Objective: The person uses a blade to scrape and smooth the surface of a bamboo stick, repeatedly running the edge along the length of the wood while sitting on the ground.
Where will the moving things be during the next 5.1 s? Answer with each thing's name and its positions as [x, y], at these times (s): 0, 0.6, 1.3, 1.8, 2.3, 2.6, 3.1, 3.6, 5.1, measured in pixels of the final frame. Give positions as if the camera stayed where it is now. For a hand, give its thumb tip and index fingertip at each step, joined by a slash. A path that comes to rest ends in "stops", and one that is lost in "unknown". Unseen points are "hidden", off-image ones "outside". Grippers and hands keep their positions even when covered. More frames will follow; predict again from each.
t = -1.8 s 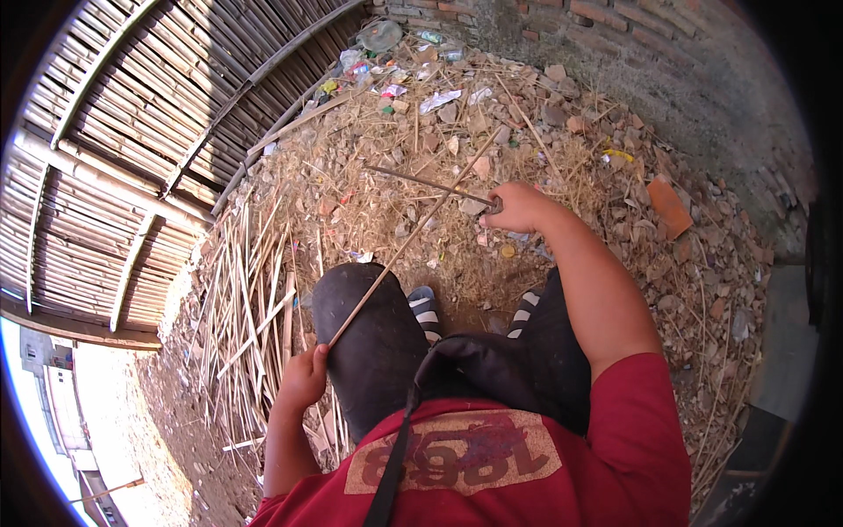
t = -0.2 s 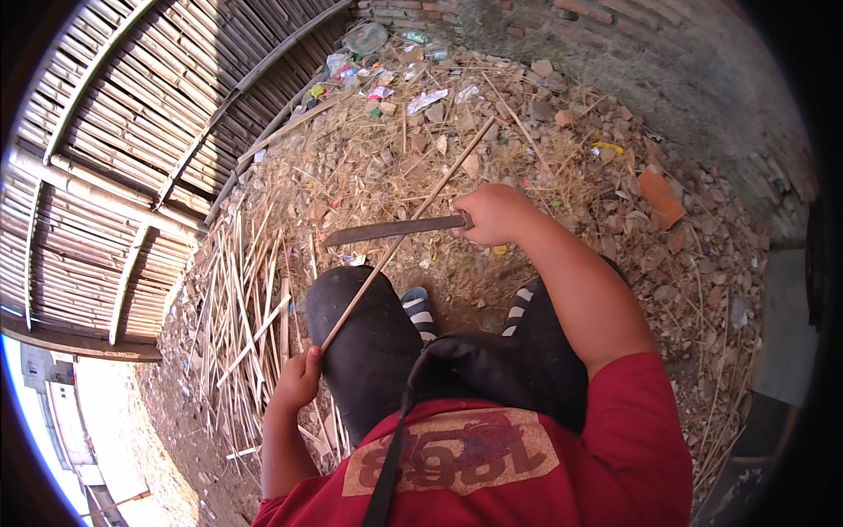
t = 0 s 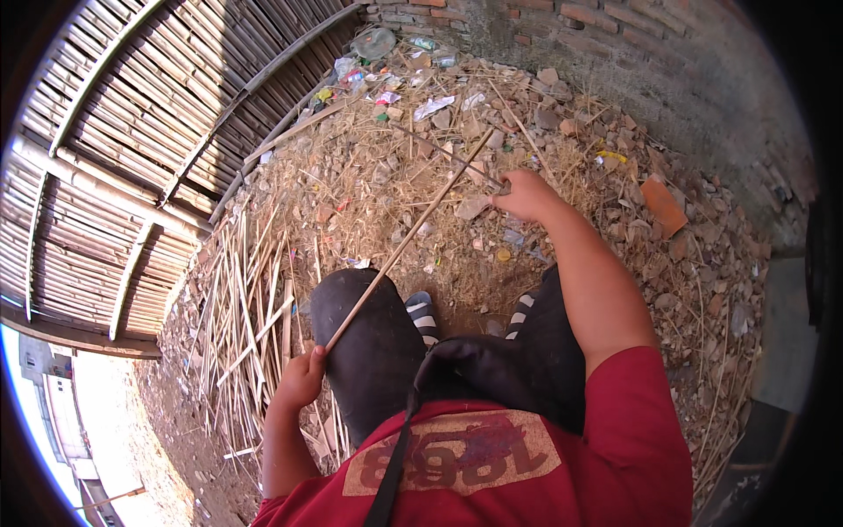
dark metal blade: [452, 155] [443, 158] [451, 159] [463, 149] [458, 146] [434, 185] [443, 174] [431, 189] [417, 215]
right hand: [490, 206]/[499, 196] [488, 206]/[499, 196] [495, 203]/[504, 187] [497, 201]/[507, 193] [493, 206]/[504, 188] [491, 219]/[497, 197] [498, 209]/[506, 193] [489, 214]/[497, 199] [485, 227]/[494, 212]

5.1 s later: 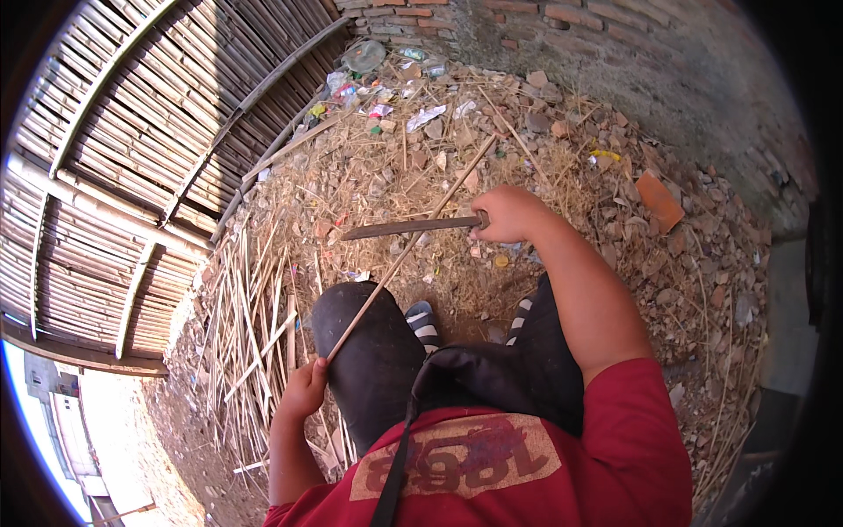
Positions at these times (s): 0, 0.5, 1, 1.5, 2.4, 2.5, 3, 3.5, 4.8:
dark metal blade: [414, 225] [418, 221] [414, 229] [424, 205] [412, 218] [415, 233] [411, 231] [422, 200] [451, 156]
right hand: [481, 234]/[490, 218] [483, 235]/[494, 218] [480, 235]/[490, 218] [486, 225]/[499, 210] [480, 234]/[490, 219] [479, 236]/[489, 220] [478, 229]/[484, 216] [485, 220]/[494, 206] [500, 203]/[504, 192]

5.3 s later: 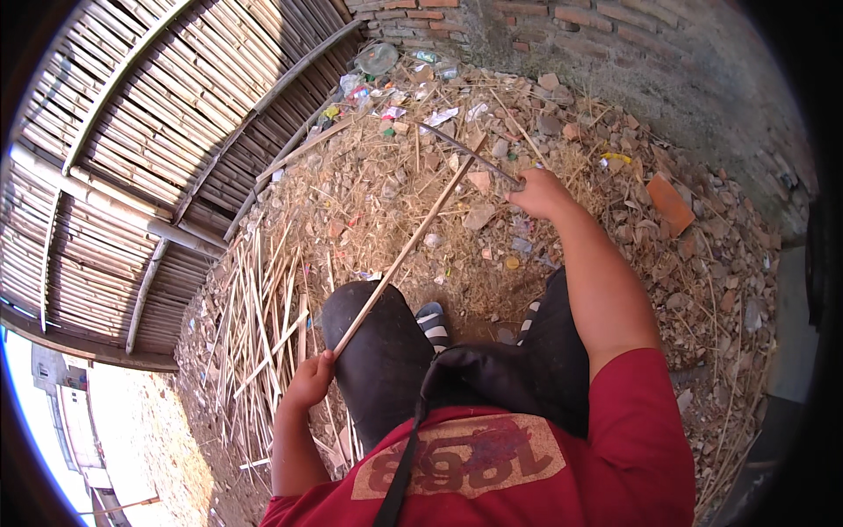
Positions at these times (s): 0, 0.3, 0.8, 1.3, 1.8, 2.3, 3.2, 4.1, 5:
long thin bamboo stick: [402, 254] [404, 252] [406, 250] [392, 260] [390, 264] [397, 273] [405, 270] [408, 264] [402, 262]
dark metal blade: [472, 153] [425, 216] [450, 167] [427, 222] [413, 225] [406, 251] [412, 226] [432, 195] [442, 187]
left hand: [328, 352]/[330, 378] [327, 353]/[329, 380] [327, 352]/[331, 377] [338, 365]/[328, 373] [339, 367]/[334, 376] [347, 369]/[337, 381] [346, 367]/[335, 377] [343, 363]/[333, 376] [340, 360]/[334, 372]
right hand: [512, 199]/[517, 185] [495, 224]/[500, 209] [497, 213]/[508, 198] [486, 242]/[492, 226] [471, 254]/[477, 234] [473, 261]/[477, 243] [479, 250]/[481, 232] [488, 239]/[489, 224] [480, 238]/[492, 218]

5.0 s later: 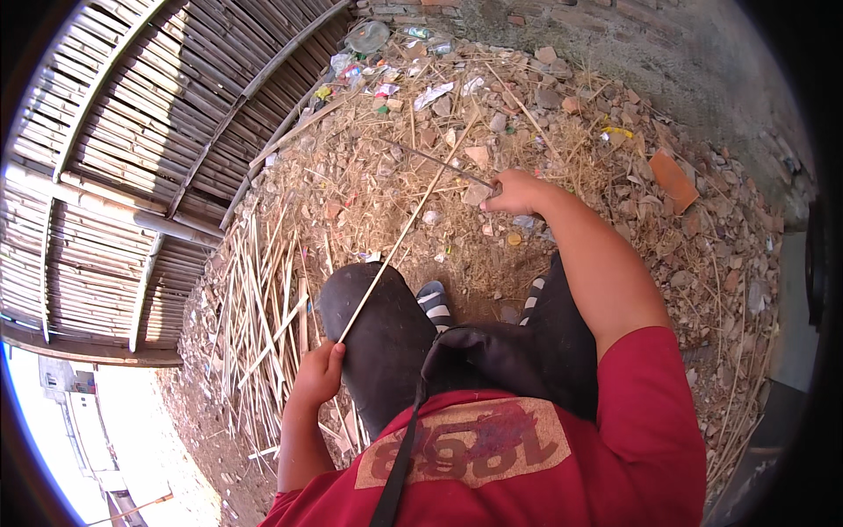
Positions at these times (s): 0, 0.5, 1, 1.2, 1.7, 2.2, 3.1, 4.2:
long thin bamboo stick: [400, 241] [399, 240] [397, 237] [399, 238] [398, 237] [398, 236] [395, 239] [399, 261]
dark metal blade: [439, 162] [449, 157] [438, 167] [417, 216] [417, 203] [426, 180] stops
left hand: [340, 346]/[335, 359] [342, 346]/[337, 357] [344, 344]/[339, 357] [344, 345]/[339, 358] [343, 345]/[339, 359] [342, 345]/[338, 359] [343, 346]/[337, 359] [347, 363]/[341, 374]
right hand: [480, 214]/[492, 193] [485, 207]/[497, 190] [482, 213]/[494, 194] [476, 240]/[483, 217] [479, 234]/[484, 211] [481, 220]/[491, 201] [484, 219]/[489, 196] [479, 228]/[485, 211]

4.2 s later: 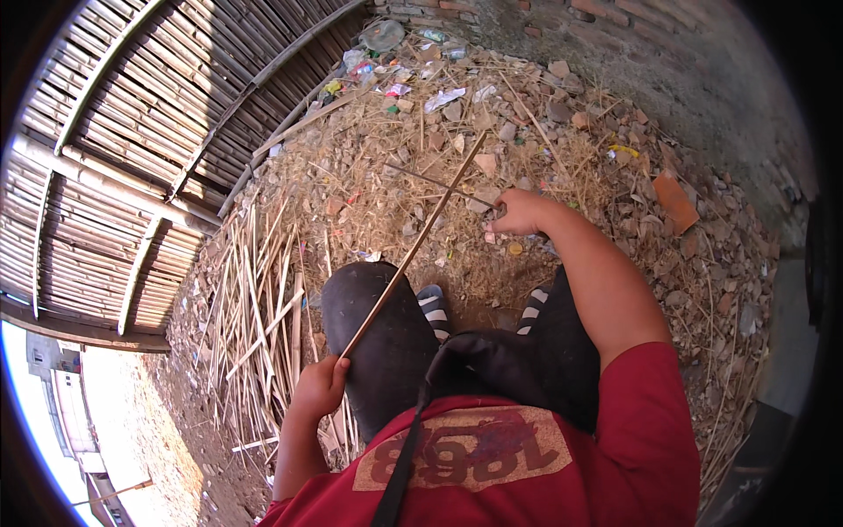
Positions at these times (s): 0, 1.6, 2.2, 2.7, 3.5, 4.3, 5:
dark metal blade: [443, 186] [434, 211] [433, 201] [433, 205] [406, 251] [417, 214] [410, 244]
right hand: [486, 236]/[492, 219] [494, 245]/[489, 220] [494, 243]/[491, 218] [495, 241]/[495, 218] [480, 259]/[480, 235] stops

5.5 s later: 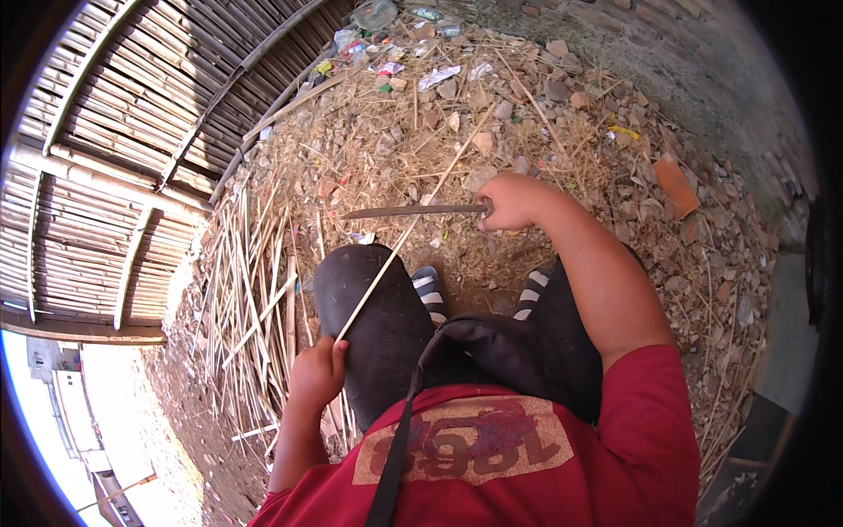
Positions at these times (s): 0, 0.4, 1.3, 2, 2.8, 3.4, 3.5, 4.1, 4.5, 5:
long thin bamboo stick: [407, 233] [406, 234] [410, 236] [406, 228] [409, 227] [409, 240] [409, 240] [413, 233] [399, 215] [408, 235]
dark metal blade: [418, 209] [406, 220] [404, 235] [434, 153] [424, 180] [419, 203] [420, 209] [493, 130] [437, 160] [421, 181]
right hand: [487, 227]/[487, 203] [479, 236]/[481, 213] [482, 240]/[481, 219] [493, 204]/[497, 185] [488, 213]/[494, 195] [487, 229]/[489, 206] [492, 225]/[494, 204] [512, 183]/[524, 160] [502, 201]/[510, 182] [481, 219]/[489, 199]

